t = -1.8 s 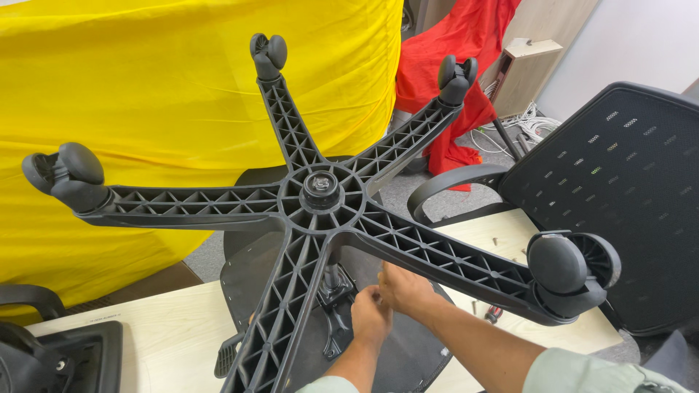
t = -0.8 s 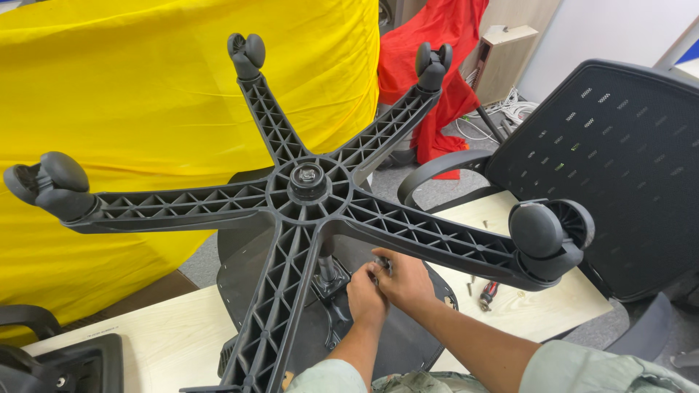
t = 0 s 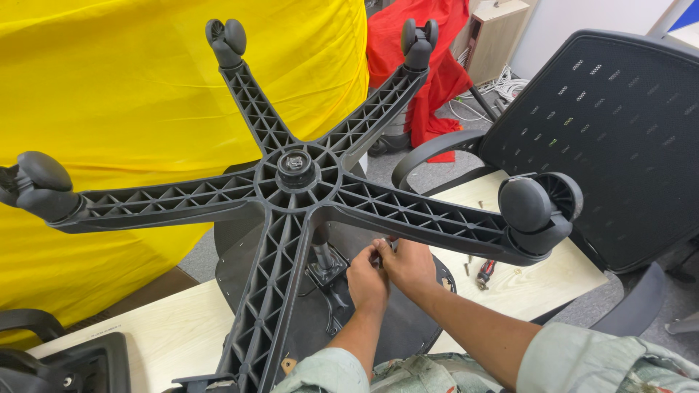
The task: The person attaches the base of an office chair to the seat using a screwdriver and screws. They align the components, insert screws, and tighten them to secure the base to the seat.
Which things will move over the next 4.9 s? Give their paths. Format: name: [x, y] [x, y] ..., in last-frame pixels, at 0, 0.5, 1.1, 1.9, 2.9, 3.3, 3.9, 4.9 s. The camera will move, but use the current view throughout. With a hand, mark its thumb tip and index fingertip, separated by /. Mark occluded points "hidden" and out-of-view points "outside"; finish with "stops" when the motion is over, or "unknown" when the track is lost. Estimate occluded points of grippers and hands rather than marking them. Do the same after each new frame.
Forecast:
right hand: [377, 242]/[390, 244] [380, 240]/[383, 240] [380, 243]/[380, 236] [377, 247]/[377, 238] [381, 247]/[384, 244] [377, 243]/[391, 237] [375, 247]/[387, 241] [380, 250]/[388, 248]

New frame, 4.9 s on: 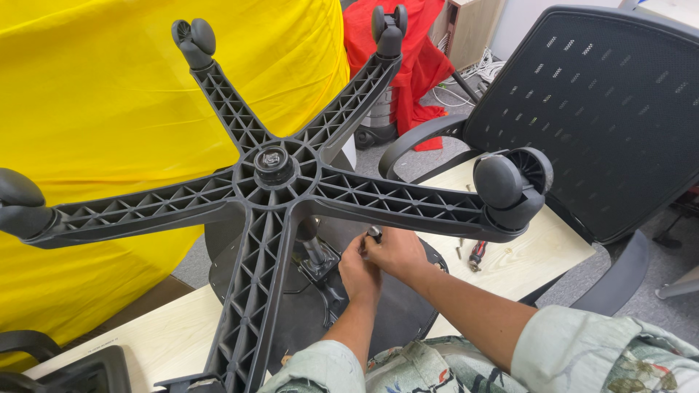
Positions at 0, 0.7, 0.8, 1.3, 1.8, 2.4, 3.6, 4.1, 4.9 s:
right hand: [369, 242]/[378, 239] [374, 240]/[372, 225] [371, 237]/[373, 224] [367, 239]/[379, 226] [366, 236]/[384, 232] [372, 240]/[372, 226] [365, 246]/[383, 222] [375, 245]/[372, 218] [378, 245]/[377, 226]

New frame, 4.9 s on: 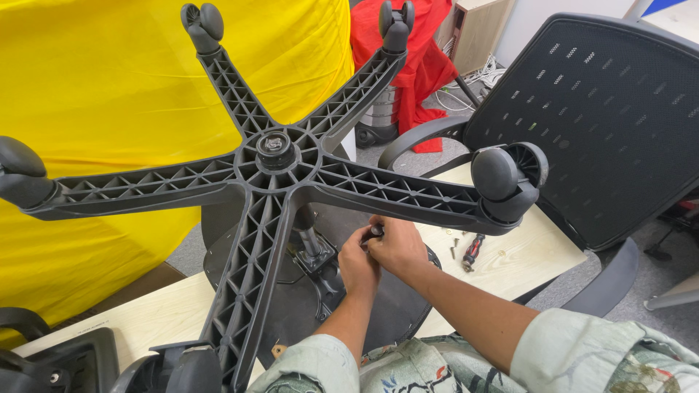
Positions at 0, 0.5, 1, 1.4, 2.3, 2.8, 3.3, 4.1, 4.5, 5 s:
black screwdriver with silver cap: [375, 231] [368, 233] [364, 233] [363, 235] [365, 236] [369, 233] [361, 236] stops
left hand: [375, 241]/[373, 226] [377, 238]/[368, 229] [365, 237]/[366, 230] [367, 233]/[368, 229] [369, 237]/[363, 229] [364, 239]/[366, 232] [366, 241]/[360, 226] [365, 245]/[357, 230] [364, 247]/[357, 232] [364, 245]/[356, 239]
right hand: [375, 240]/[375, 222] [364, 234]/[378, 221] [357, 237]/[373, 221] [361, 239]/[366, 231] [362, 238]/[366, 227] [358, 240]/[365, 227] [364, 243]/[354, 218] [363, 238]/[365, 225] [362, 239]/[355, 224] [355, 242]/[362, 224]

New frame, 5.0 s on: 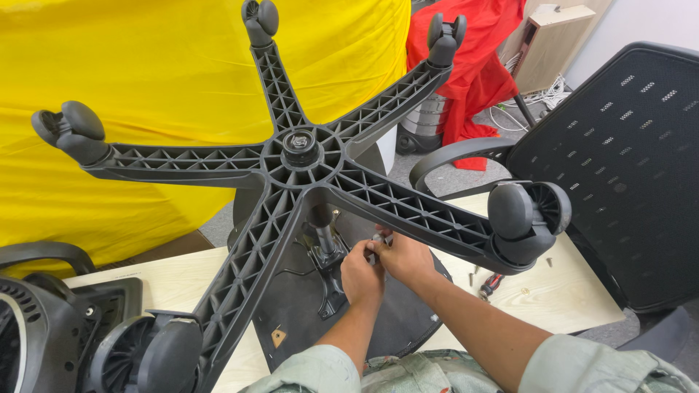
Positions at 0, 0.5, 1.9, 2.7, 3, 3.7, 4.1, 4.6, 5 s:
black screwdriver with silver cap: [378, 242] [382, 240] [378, 239] [385, 248] [385, 243] [389, 238] [393, 233] [394, 229] [387, 233]
left hand: [379, 250]/[373, 243] [384, 253]/[380, 234] [376, 248]/[373, 232] [391, 253]/[387, 238] [397, 249]/[389, 239] [399, 246]/[388, 228] [400, 244]/[388, 224] [391, 242]/[389, 224] [393, 245]/[385, 230]
right hand: [371, 246]/[381, 230] [385, 244]/[378, 228] [369, 248]/[380, 233] [389, 248]/[383, 237] [386, 241]/[395, 222] [388, 238]/[396, 224] [393, 236]/[398, 215] [392, 236]/[390, 219] [392, 261]/[391, 230]

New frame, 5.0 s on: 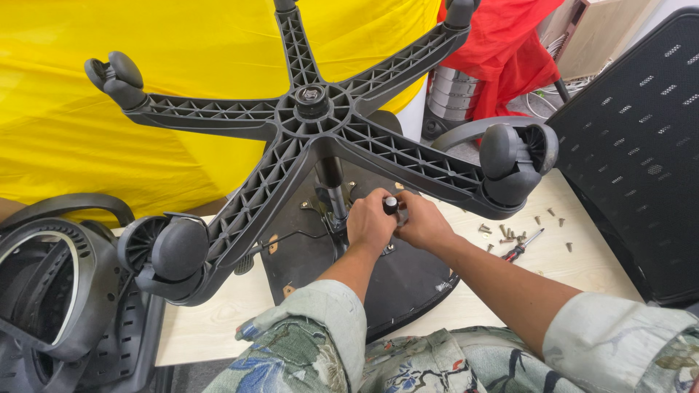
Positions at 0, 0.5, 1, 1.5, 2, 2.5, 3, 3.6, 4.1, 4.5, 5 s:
right hand: [395, 231]/[397, 202] [399, 225]/[402, 216] [399, 223]/[399, 213] [397, 220]/[397, 201] [395, 225]/[396, 202] [397, 219]/[396, 195] [391, 220]/[389, 205] [396, 213]/[394, 190] [396, 218]/[398, 207] [401, 217]/[395, 193] [398, 226]/[395, 208]

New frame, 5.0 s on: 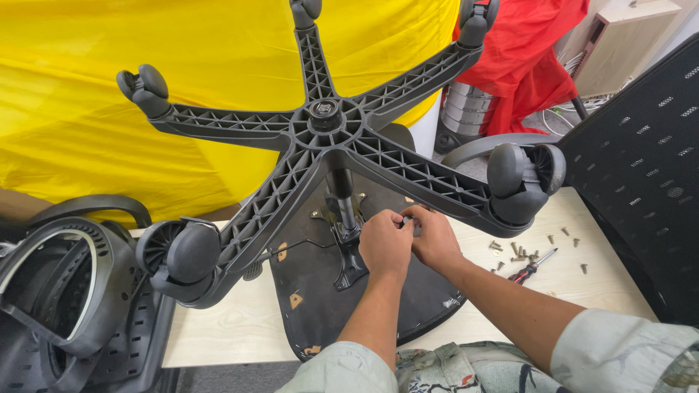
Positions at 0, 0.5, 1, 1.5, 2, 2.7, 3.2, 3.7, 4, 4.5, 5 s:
left hand: [413, 221]/[400, 222] [408, 219]/[401, 206] [413, 221]/[409, 209] [416, 224]/[408, 215] [414, 230]/[407, 219] [410, 225]/[400, 219] [411, 224]/[406, 225] [410, 225]/[399, 224] [410, 228]/[389, 224] [404, 225]/[381, 222] [409, 215]/[377, 219]
right hand: [406, 237]/[403, 219] [408, 228]/[409, 204] [406, 228]/[412, 213] [403, 229]/[413, 224] [406, 233]/[411, 215] [406, 231]/[413, 211] [404, 240]/[412, 220] stops

